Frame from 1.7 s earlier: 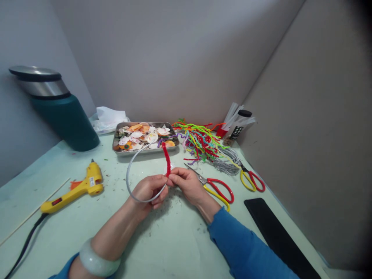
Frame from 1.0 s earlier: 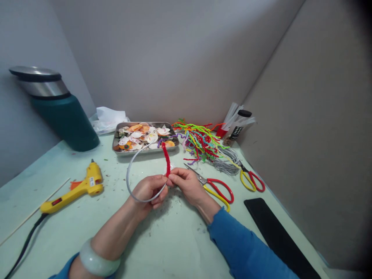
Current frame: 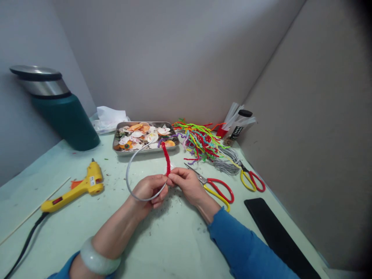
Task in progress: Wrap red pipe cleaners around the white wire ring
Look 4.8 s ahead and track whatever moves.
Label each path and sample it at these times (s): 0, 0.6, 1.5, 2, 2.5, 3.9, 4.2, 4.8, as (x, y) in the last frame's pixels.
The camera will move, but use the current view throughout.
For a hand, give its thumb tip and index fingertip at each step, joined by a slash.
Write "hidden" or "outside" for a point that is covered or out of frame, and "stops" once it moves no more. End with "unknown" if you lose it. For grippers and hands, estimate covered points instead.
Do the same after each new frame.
white wire ring partly wrapped in red: (148, 171) (150, 172) (151, 173) (152, 173) (172, 168) (178, 196) stops
left hand: (169, 179)/(171, 184) (169, 178)/(171, 184) (169, 178)/(171, 183) (171, 177)/(171, 185) (171, 173)/(169, 181) (170, 172)/(167, 178) stops
right hand: (170, 175)/(168, 180) (169, 176)/(168, 180) (169, 176)/(170, 182) (168, 175)/(169, 181) (173, 169)/(171, 169) (171, 175)/(170, 174) stops

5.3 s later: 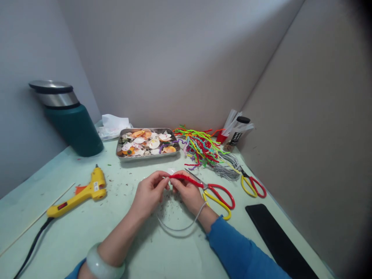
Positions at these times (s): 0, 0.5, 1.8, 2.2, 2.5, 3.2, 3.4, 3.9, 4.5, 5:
white wire ring partly wrapped in red: (180, 201) (155, 177) (150, 175) (151, 174) (149, 175) (151, 175) (151, 175) (154, 175) (183, 193) (173, 199)
left hand: (171, 178)/(170, 178) (169, 182)/(169, 184) (170, 185)/(170, 190) (171, 186)/(171, 190) (170, 185)/(171, 190) (170, 185)/(170, 191) (169, 185)/(170, 191) (170, 185)/(170, 191) (170, 176)/(169, 178) (167, 174)/(168, 175)
right hand: (171, 179)/(172, 180) (169, 182)/(167, 179) (171, 182)/(169, 183) (170, 183)/(170, 185) (170, 183)/(168, 184) (170, 183)/(170, 185) (169, 183)/(170, 186) (169, 182)/(171, 186) (181, 172)/(180, 169) (183, 172)/(172, 181)

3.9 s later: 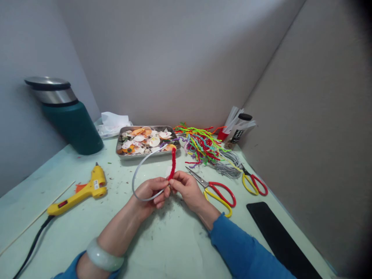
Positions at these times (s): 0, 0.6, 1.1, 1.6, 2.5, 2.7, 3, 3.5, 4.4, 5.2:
white wire ring partly wrapped in red: (154, 173) (184, 191) (174, 198) (167, 178) (175, 172) (172, 174) (170, 175) (158, 199) (136, 184) (166, 203)
long red pipe cleaner: hidden hidden hidden hidden hidden hidden hidden hidden (193, 162) (185, 165)
left hand: (171, 183)/(170, 189) (170, 174)/(169, 176) (168, 172)/(169, 173) (152, 163)/(153, 180) (163, 171)/(165, 168) (158, 170)/(160, 167) (153, 166)/(158, 168) (173, 176)/(174, 177) (162, 170)/(160, 168) (172, 174)/(168, 183)
right hand: (170, 180)/(172, 184) (182, 170)/(181, 167) (184, 170)/(173, 179) (189, 173)/(186, 173) (190, 162)/(188, 163) (185, 165)/(181, 168) (183, 168)/(179, 171) (172, 177)/(167, 186) (195, 160)/(193, 160) (173, 175)/(169, 184)

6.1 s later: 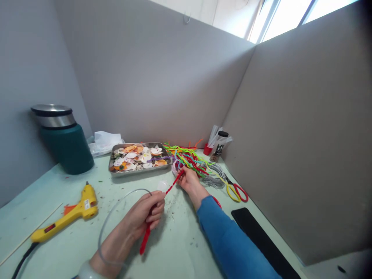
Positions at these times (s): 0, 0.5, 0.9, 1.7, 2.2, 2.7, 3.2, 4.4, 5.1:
white wire ring partly wrapped in red: (127, 226) (77, 246) (96, 235) (155, 232) stops
long red pipe cleaner: (176, 181) (173, 200) (168, 183) (176, 188) (161, 220) (144, 229) (146, 229) (182, 227) (192, 225)
left hand: (166, 193)/(157, 206) (154, 204)/(140, 221) (159, 193)/(151, 210) (149, 210)/(158, 201) (148, 183)/(153, 185) (163, 193)/(162, 204) (165, 197)/(168, 203) (158, 189)/(156, 192) (158, 192)/(157, 199)

